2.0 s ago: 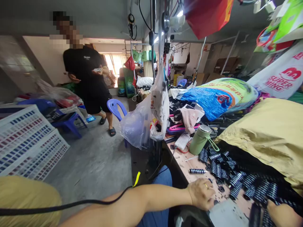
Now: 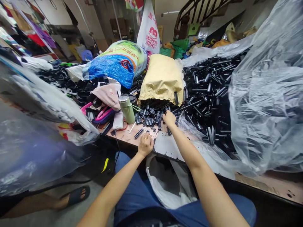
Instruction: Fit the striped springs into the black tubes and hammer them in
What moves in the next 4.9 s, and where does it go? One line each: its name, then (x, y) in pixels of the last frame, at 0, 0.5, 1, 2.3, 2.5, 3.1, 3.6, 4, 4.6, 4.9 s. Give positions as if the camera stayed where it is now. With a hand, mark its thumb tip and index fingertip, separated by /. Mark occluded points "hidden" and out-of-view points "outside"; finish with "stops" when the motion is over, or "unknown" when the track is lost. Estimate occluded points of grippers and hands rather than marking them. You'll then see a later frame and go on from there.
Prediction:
small hammer with yellow-green head: (196, 159) (196, 159) (196, 159) (196, 159) (196, 159) (196, 159) (196, 159) (197, 157) (184, 152) (172, 157)
striped spring: hidden hidden (160, 135) (159, 142) (158, 144) (159, 148) (162, 145) (168, 146) (163, 147) (163, 147)
black tube: hidden hidden (168, 128) (168, 143) (170, 146) (162, 144) (164, 145) (169, 146) (163, 147) (163, 147)
left hand: (151, 140)/(153, 136) (151, 140)/(152, 136) (161, 127)/(160, 126) (161, 132)/(164, 134) (160, 132)/(163, 131) (162, 134)/(164, 136) (165, 138)/(166, 136) (166, 148)/(170, 144) (177, 159)/(173, 144) (175, 158)/(175, 146)
right hand: (165, 114)/(167, 114) (164, 116)/(167, 117) (161, 137)/(162, 137) (165, 154)/(169, 129) (165, 158)/(170, 133) (159, 157)/(162, 133) (159, 154)/(165, 134) (194, 157)/(198, 157) (183, 153)/(181, 159) (172, 158)/(173, 164)

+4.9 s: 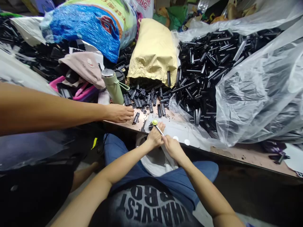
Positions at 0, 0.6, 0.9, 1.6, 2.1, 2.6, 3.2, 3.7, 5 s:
small hammer with yellow-green head: (164, 136) (177, 132) (170, 134) (177, 131) (180, 129) (187, 134) stops
striped spring: (154, 127) (153, 127) (152, 127) (160, 125) (165, 155) hidden hidden hidden hidden
black tube: (154, 127) (153, 127) (152, 127) (161, 125) (166, 155) hidden hidden hidden hidden
striped spring: hidden hidden hidden hidden hidden (155, 110) (149, 117) (147, 114) (151, 123)
black tube: hidden hidden hidden hidden hidden hidden (178, 92) (169, 102) (156, 122)
left hand: (165, 137)/(165, 126) (169, 140)/(164, 125) (168, 140)/(164, 125) (160, 128)/(164, 124) (164, 157)/(168, 153) (155, 132)/(155, 125) (148, 106)/(152, 109) (146, 102)/(151, 104) (153, 111)/(156, 114)
right hand: (162, 137)/(163, 142) (176, 132)/(176, 139) (170, 134)/(171, 141) (176, 133)/(178, 137) (170, 121)/(172, 121) (155, 114)/(158, 118) (177, 95)/(181, 88) (166, 102)/(168, 106) (152, 135)/(157, 110)

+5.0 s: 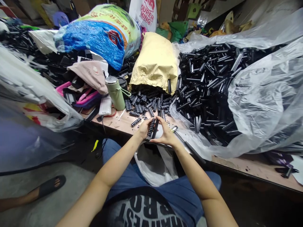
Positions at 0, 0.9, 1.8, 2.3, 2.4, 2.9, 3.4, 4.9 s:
small hammer with yellow-green head: (187, 145) (187, 145) (179, 141) (164, 141) (171, 136) (188, 140) (194, 144) (194, 144)
striped spring: (151, 129) (158, 131) (162, 133) hidden hidden hidden hidden hidden
black tube: (155, 129) (160, 131) (164, 132) hidden hidden hidden hidden hidden
black tube: hidden hidden hidden hidden hidden hidden (187, 106) (167, 132)
left hand: (153, 117)/(157, 120) (163, 123)/(164, 125) (162, 136)/(166, 130) (166, 141)/(166, 131) (164, 136)/(166, 131) (158, 112)/(156, 108) unknown
right hand: (151, 141)/(157, 116) (153, 140)/(163, 121) (177, 143)/(177, 147) (162, 142)/(164, 146) (170, 140)/(171, 144) (184, 139)/(187, 140) (185, 106)/(188, 102) (164, 120)/(166, 120)

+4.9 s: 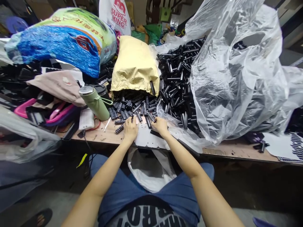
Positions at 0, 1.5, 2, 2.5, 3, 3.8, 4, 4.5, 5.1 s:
small hammer with yellow-green head: (185, 145) (185, 145) (185, 145) (185, 145) (177, 141) (157, 149) (171, 142) (174, 141) (174, 141)
striped spring: (132, 119) (141, 127) (146, 135) (155, 135) (156, 135) (159, 136) (160, 136) hidden hidden
black tube: (157, 133) (151, 129) (149, 133) (156, 134) (158, 134) (160, 136) (161, 136) hidden hidden
striped spring: hidden (156, 121) (156, 121) (156, 121) (156, 121) (156, 121) (156, 121) (159, 122) (143, 126)
left hand: (139, 124)/(137, 117) (140, 118)/(146, 119) (148, 122)/(151, 126) (157, 135)/(157, 128) (153, 137)/(158, 133) (161, 143)/(161, 133) (158, 142)/(161, 137) (152, 121)/(155, 120) (137, 115)/(141, 117)
right hand: (153, 122)/(154, 122) (148, 140)/(154, 118) (146, 146)/(149, 121) (152, 142)/(156, 126) (175, 143)/(174, 146) (159, 147)/(160, 150) (172, 142)/(174, 146) (167, 127)/(168, 127) (160, 116)/(160, 115)

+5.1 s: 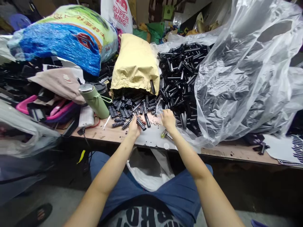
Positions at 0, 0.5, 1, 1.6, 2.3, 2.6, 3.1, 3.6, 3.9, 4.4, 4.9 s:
small hammer with yellow-green head: (172, 139) (172, 139) (172, 139) (172, 139) (172, 139) (182, 146) (166, 145) (155, 143) (176, 137) (180, 138) (180, 138)
striped spring: (141, 124) (142, 121) (139, 131) (146, 135) (147, 135) (149, 137) (150, 135) hidden hidden hidden hidden
black tube: hidden (158, 120) (154, 138) (149, 132) (150, 133) (154, 135) (153, 133) hidden hidden hidden hidden
left hand: (136, 114)/(140, 116) (151, 122)/(150, 118) (144, 119)/(147, 122) (148, 120)/(151, 124) (152, 132)/(153, 127) (150, 137)/(155, 135) (148, 137)/(153, 132) (155, 140)/(155, 131) (152, 147)/(154, 140) (126, 124)/(127, 118) (132, 127)/(133, 124)
right hand: (160, 116)/(159, 114) (160, 114)/(160, 114) (153, 148)/(154, 126) (147, 144)/(149, 120) (146, 139)/(150, 124) (177, 141)/(182, 141) (168, 146)/(171, 150) (157, 145)/(159, 148) (175, 137)/(179, 139) (134, 124)/(134, 122) (133, 126)/(133, 123)

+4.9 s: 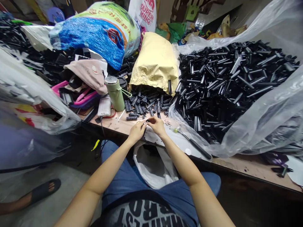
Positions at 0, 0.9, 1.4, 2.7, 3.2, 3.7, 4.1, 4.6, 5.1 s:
striped spring: (143, 124) (134, 117) (145, 122) (160, 129) (164, 135) (162, 133) (163, 132) (163, 135) (166, 135)
black tube: hidden hidden hidden hidden (171, 133) (174, 129) (168, 133) (165, 134) (167, 135)
left hand: (146, 124)/(147, 121) (139, 119)/(140, 121) (148, 122)/(149, 119) (165, 121)/(166, 120) (174, 128)/(174, 132) (170, 127)/(170, 129) (168, 122)/(166, 124) (168, 125)/(167, 127) (163, 138)/(168, 134)
right hand: (148, 123)/(148, 120) (144, 117)/(144, 116) (150, 120)/(150, 118) (198, 128)/(200, 129) (176, 132)/(173, 126) (168, 142)/(173, 119) (161, 145)/(170, 120) (160, 144)/(168, 124) (177, 142)/(182, 137)

